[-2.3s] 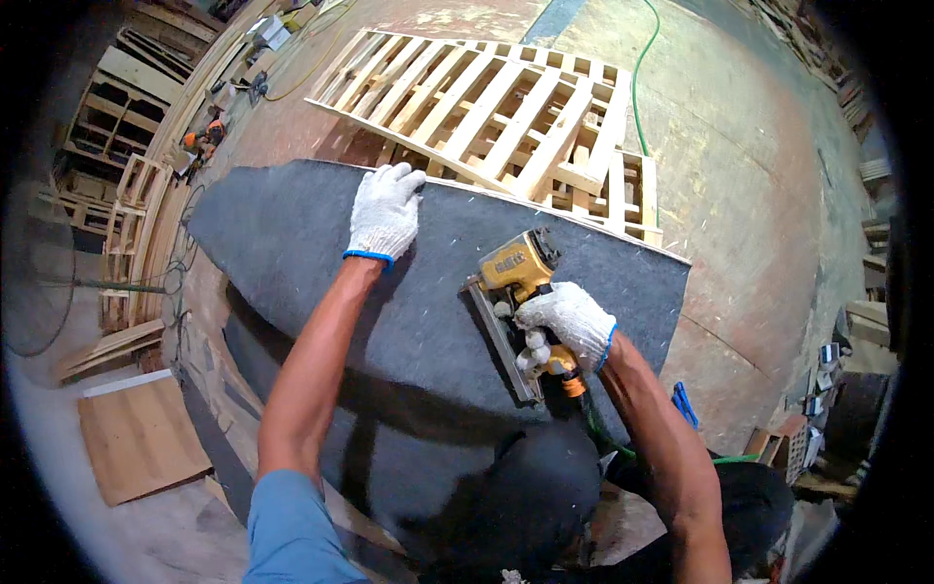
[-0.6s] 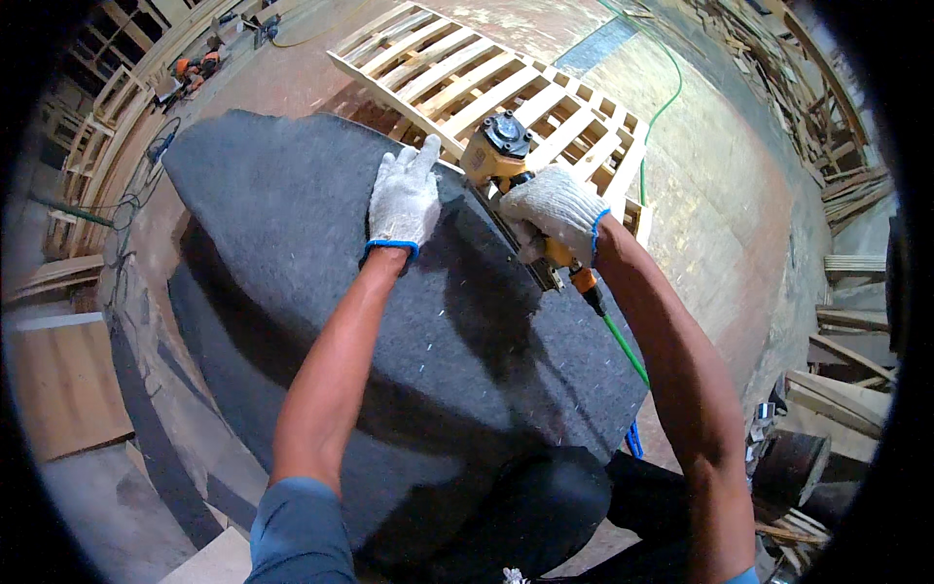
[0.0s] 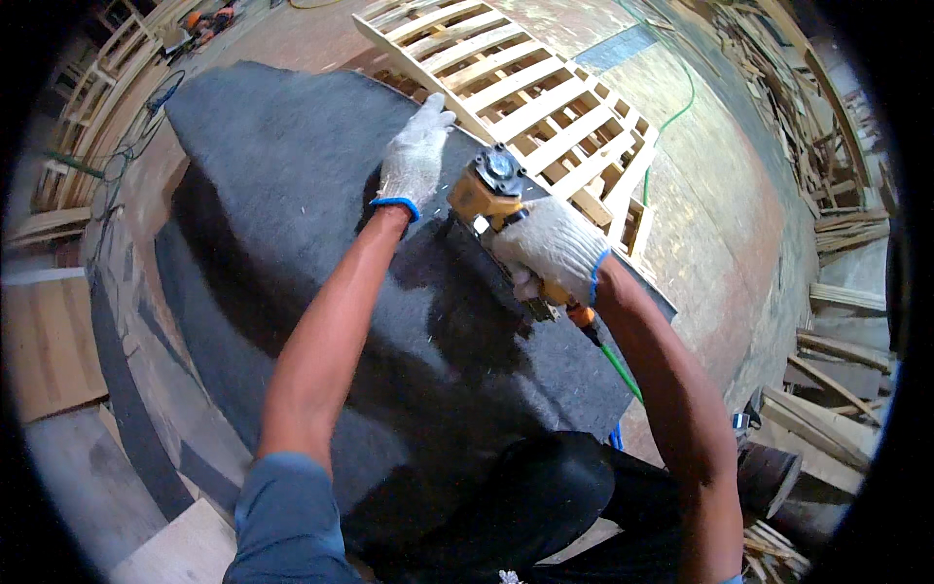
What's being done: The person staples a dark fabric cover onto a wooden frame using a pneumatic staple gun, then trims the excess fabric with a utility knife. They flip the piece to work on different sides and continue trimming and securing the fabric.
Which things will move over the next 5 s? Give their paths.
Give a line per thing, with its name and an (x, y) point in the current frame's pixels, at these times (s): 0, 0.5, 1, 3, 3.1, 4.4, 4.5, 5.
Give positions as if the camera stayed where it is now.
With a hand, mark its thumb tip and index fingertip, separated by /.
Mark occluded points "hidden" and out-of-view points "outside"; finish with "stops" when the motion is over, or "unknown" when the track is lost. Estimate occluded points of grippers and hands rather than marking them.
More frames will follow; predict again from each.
yellow pneumatic staple gun: (506, 222) (474, 269) (461, 291) (506, 142) (510, 143) (462, 203) (440, 212) (415, 255)
dark gray fabric cover: (365, 255) (386, 265) stops
left hand: (440, 128)/(445, 107) (440, 144)/(442, 117) (344, 242)/(348, 211) (390, 255)/(391, 226) (394, 254)/(395, 225) (384, 240)/(386, 209) (361, 228)/(357, 193) (340, 215)/(341, 184)
right hand: (501, 249)/(509, 252) (469, 302)/(476, 294) (456, 319)/(455, 315) (494, 161)/(512, 175) (496, 161)/(513, 174) (457, 233)/(466, 231) (436, 245)/(447, 242) (410, 292)/(412, 280)

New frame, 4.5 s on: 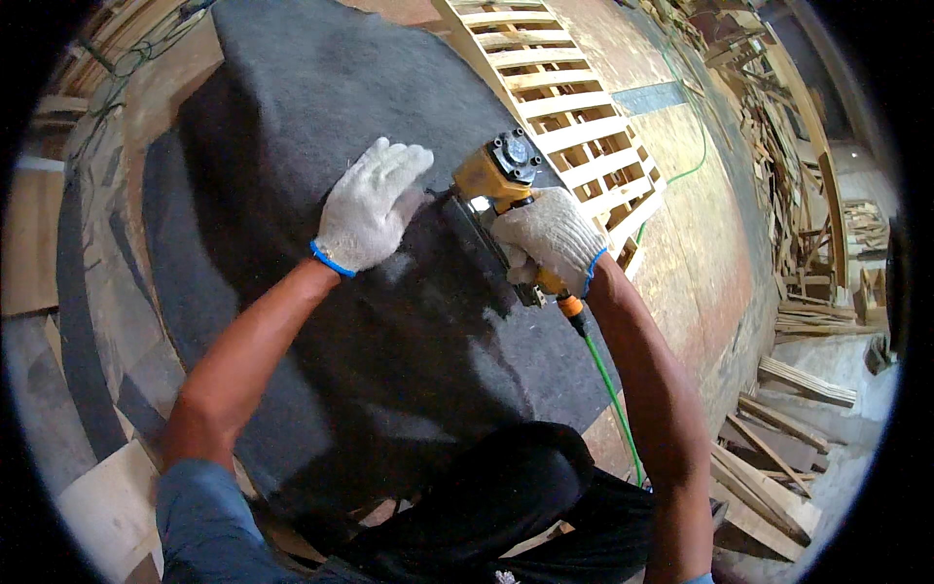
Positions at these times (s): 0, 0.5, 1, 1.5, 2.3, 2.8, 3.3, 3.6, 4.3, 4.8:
yellow pneumatic staple gun: (506, 201) (476, 234) (512, 298) (691, 394) outside (629, 583) outside (613, 572) (684, 532) (669, 517)
small wooden box of staples: hidden hidden hidden hidden hidden hidden outside outside (611, 530) (596, 525)
left hand: (418, 192)/(428, 157) (400, 172)/(411, 141) (392, 170)/(402, 143) (417, 183)/(425, 162) outside/(646, 581) outside outside outside (647, 568)/(643, 555) (642, 564)/(636, 549)
right hand: (495, 230)/(502, 231) (464, 268)/(461, 258) (491, 321)/(496, 319) (673, 415)/(672, 414) outside/(690, 574) (611, 573)/(633, 555) outside/(607, 578) (585, 572)/(589, 567) (574, 519)/(573, 515) (557, 518)/(561, 514)

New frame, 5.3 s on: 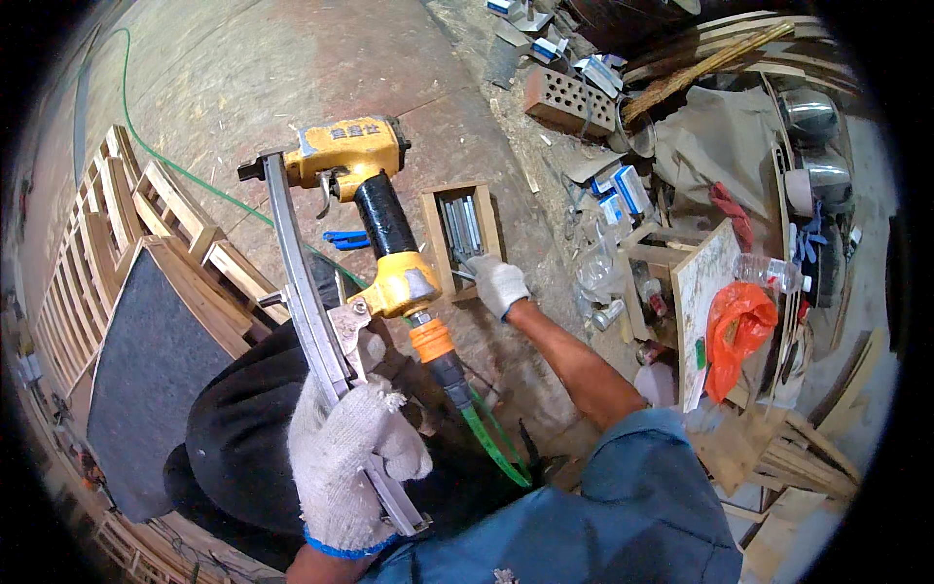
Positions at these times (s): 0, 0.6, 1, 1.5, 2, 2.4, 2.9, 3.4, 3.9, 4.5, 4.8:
yellow pneumatic staple gun: (353, 226) (411, 241) (470, 262) (484, 237) (487, 230) (503, 236) (546, 305) (198, 451) outside (66, 358) (71, 430)
dark gray fabric cover: (146, 372) (146, 372) (146, 372) (146, 372) (146, 372) (146, 372) (146, 372) (146, 372) (146, 372) (176, 445) (171, 446)
strip of metal staples: hidden hidden (541, 178) (538, 204) hidden hidden hidden hidden hidden hidden hidden
left hand: (371, 386)/(369, 350) (464, 379)/(441, 372) (483, 368)/(448, 323) (490, 349)/(461, 301) (494, 332)/(471, 297) (512, 345)/(482, 311) (510, 444)/(487, 348) (207, 496)/(136, 444) (139, 450)/(129, 455) (125, 464)/(123, 472) (124, 465)/(127, 470)
right hand: (480, 272)/(475, 266) (491, 272)/(495, 271) (575, 196)/(554, 183) (572, 204)/(553, 202) (520, 208)/(540, 212) (569, 205)/(555, 202) (590, 153)/(548, 138) (326, 381)/(401, 433) (365, 28)/outside (76, 372)/(74, 360) (82, 435)/(79, 431)

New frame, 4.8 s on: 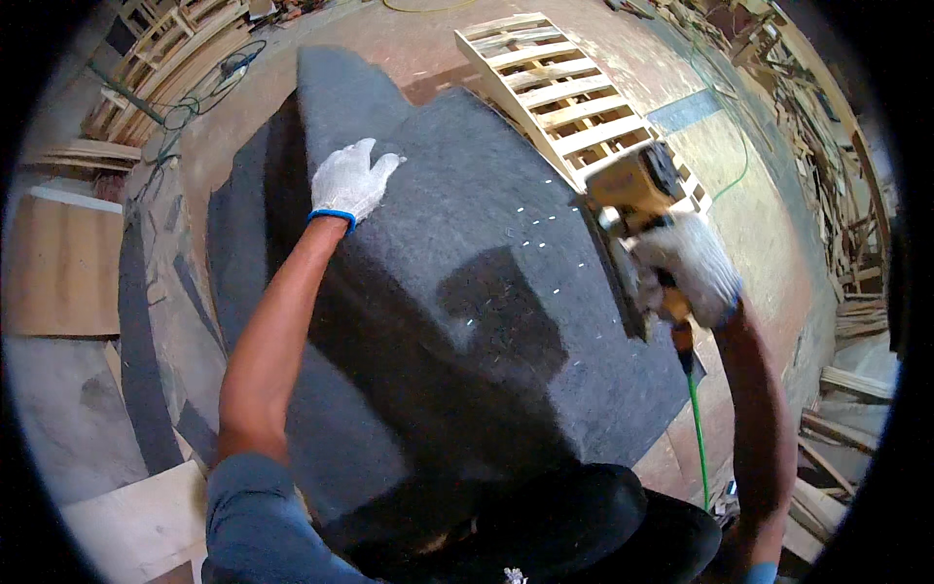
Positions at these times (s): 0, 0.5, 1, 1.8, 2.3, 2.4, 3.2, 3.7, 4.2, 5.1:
yellow pneumatic staple gun: (642, 219) (450, 99) (416, 131) (347, 174) (340, 184) (371, 162) (469, 261) (527, 116) (499, 101) (474, 133)
dark gray fabric cover: (423, 270) (380, 254) (367, 271) (343, 285) (376, 258) stops
left hand: (395, 157)/(368, 144) (368, 157)/(355, 151) (350, 148)/(348, 145) (279, 135)/(321, 128) (274, 140)/(313, 131) (287, 136)/(325, 127) (426, 195)/(424, 168) (423, 191)/(420, 173) (415, 190)/(415, 172) (411, 186)/(412, 172)
right hand: (641, 260)/(659, 274) (440, 117)/(455, 121) (405, 147)/(418, 150) (339, 199)/(352, 203) (329, 196)/(350, 207) (367, 193)/(382, 194) (456, 284)/(456, 280) (512, 124)/(529, 139) (488, 113)/(500, 119) (465, 156)/(478, 160)

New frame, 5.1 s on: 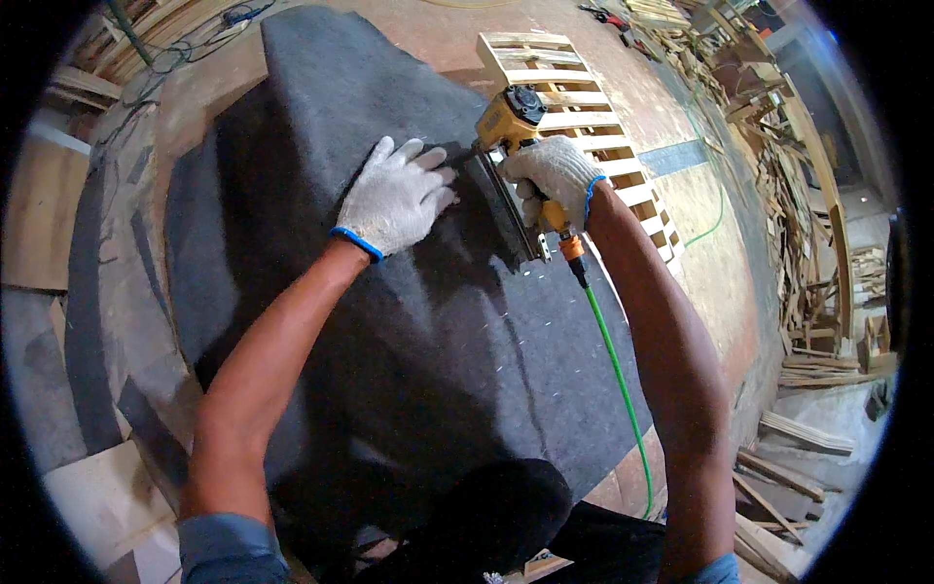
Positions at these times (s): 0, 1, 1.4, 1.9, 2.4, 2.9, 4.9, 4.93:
yellow pneumatic staple gun: (521, 153) (425, 211) (442, 239) (522, 328) (599, 221) (571, 172) (448, 258) (450, 260)
left hand: (443, 190)/(445, 175) (358, 129)/(368, 103) (342, 116)/(364, 104) (469, 221)/(470, 192) (493, 237)/(495, 207) (480, 234)/(481, 204) (366, 133)/(402, 125) (368, 132)/(404, 123)
right hand: (506, 174)/(518, 181) (416, 231)/(434, 247) (428, 259)/(437, 269) (510, 354)/(510, 351) (591, 236)/(595, 258) (559, 185)/(563, 199) (436, 290)/(446, 293) (435, 289)/(445, 291)

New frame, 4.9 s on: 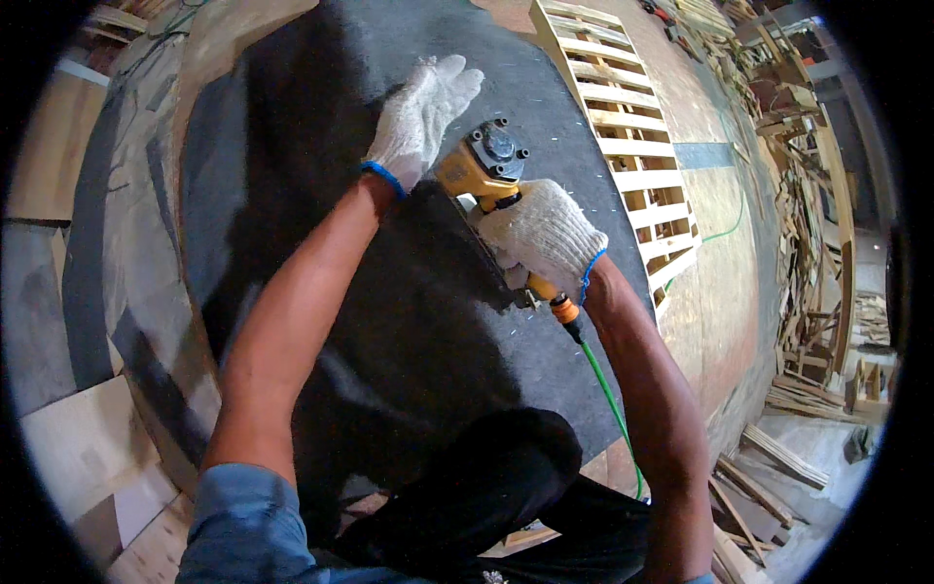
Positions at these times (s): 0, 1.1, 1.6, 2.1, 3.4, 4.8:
yellow pneumatic staple gun: (496, 200) (564, 282) (609, 330) (610, 232) (585, 298) hidden
left hand: (425, 65)/(459, 65) (418, 91)/(427, 88) (514, 235)/(520, 203) (501, 229)/(508, 213) (478, 148)/(492, 136) outside
right hand: (479, 226)/(486, 232) (542, 300)/(538, 293) (595, 350)/(591, 345) (591, 251)/(591, 259) (574, 323)/(574, 322) (515, 515)/(507, 512)

